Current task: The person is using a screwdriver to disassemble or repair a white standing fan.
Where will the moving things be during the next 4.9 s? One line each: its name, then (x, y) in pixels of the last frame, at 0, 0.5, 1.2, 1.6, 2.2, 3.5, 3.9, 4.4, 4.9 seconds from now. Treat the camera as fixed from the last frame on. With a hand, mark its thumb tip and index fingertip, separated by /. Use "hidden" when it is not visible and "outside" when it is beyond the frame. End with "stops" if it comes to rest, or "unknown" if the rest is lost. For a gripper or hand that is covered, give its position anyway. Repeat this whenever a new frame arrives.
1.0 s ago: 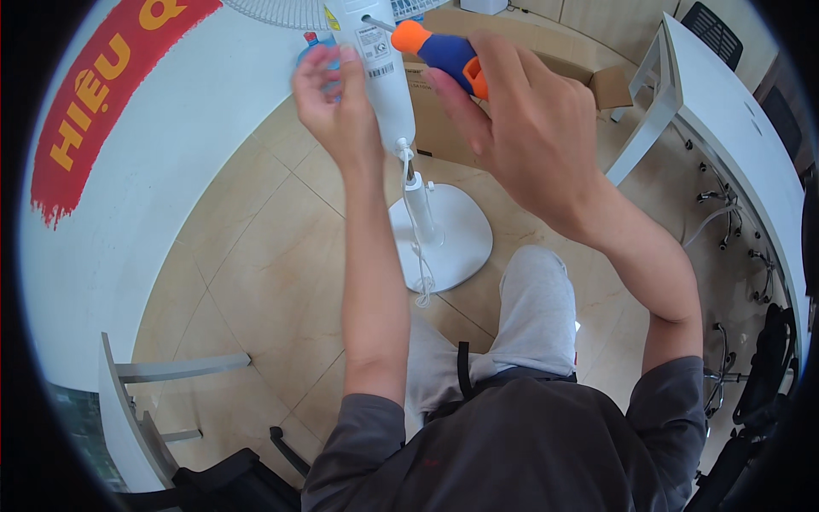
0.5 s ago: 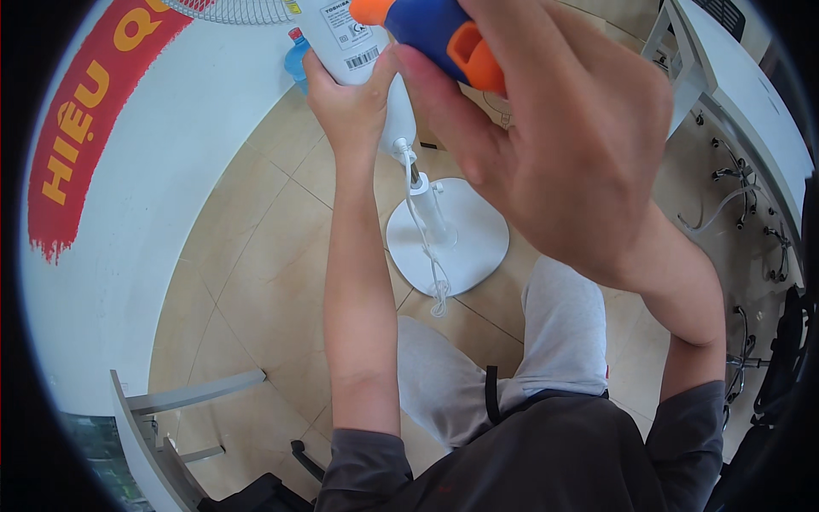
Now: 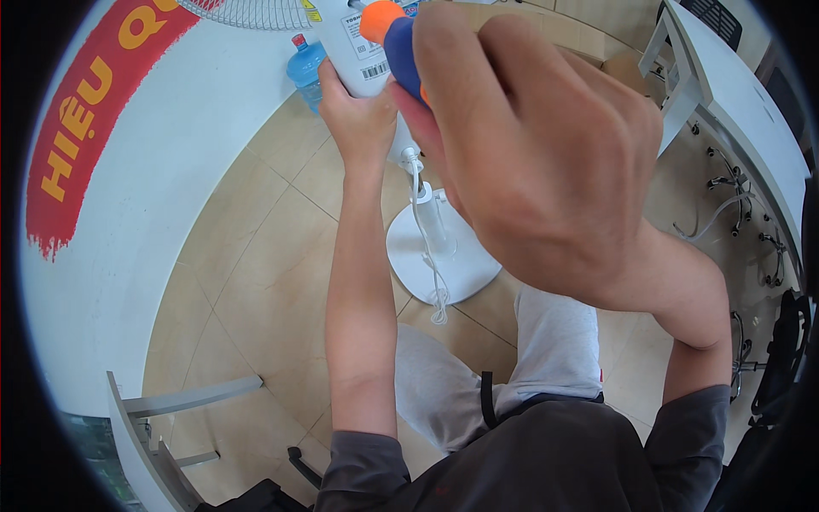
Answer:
blue and orange screwdriver: (402, 46) (426, 26) (439, 63) (420, 52) (416, 44) (402, 57) (399, 68) (401, 55) (399, 61)
left hand: (404, 61)/(357, 51) (404, 62)/(350, 53) (360, 4)/(424, 22) (353, 17)/(414, 21) (361, 19)/(409, 15) (352, 30)/(405, 25) (349, 41)/(402, 26) (326, 42)/(395, 15) (351, 36)/(409, 11)
right hand: (471, 107)/(496, 73) (437, 97)/(413, 61) (449, 123)/(468, 54) (464, 100)/(411, 75) (444, 92)/(416, 64) (422, 99)/(407, 78) (449, 110)/(437, 50) (433, 115)/(403, 84) (436, 125)/(405, 71)

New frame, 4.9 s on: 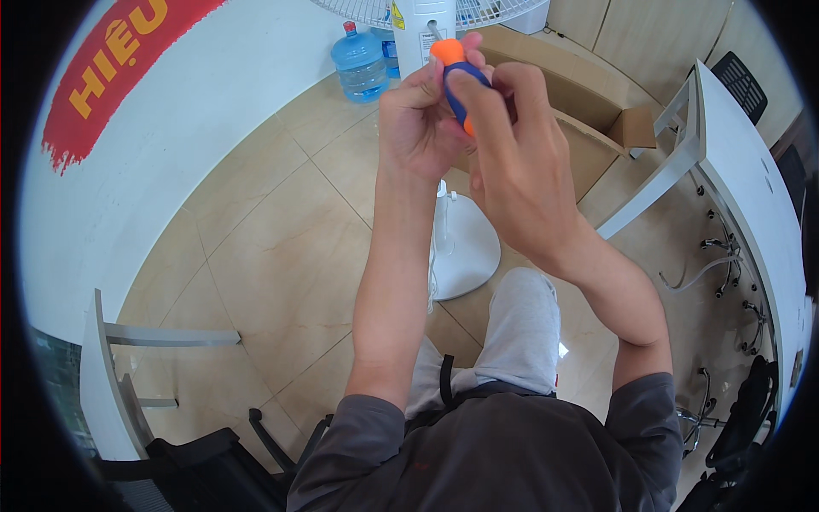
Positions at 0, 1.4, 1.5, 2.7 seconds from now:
right hand: (476, 129)/(467, 90) (490, 121)/(480, 75) (489, 122)/(478, 75) (501, 122)/(473, 79)

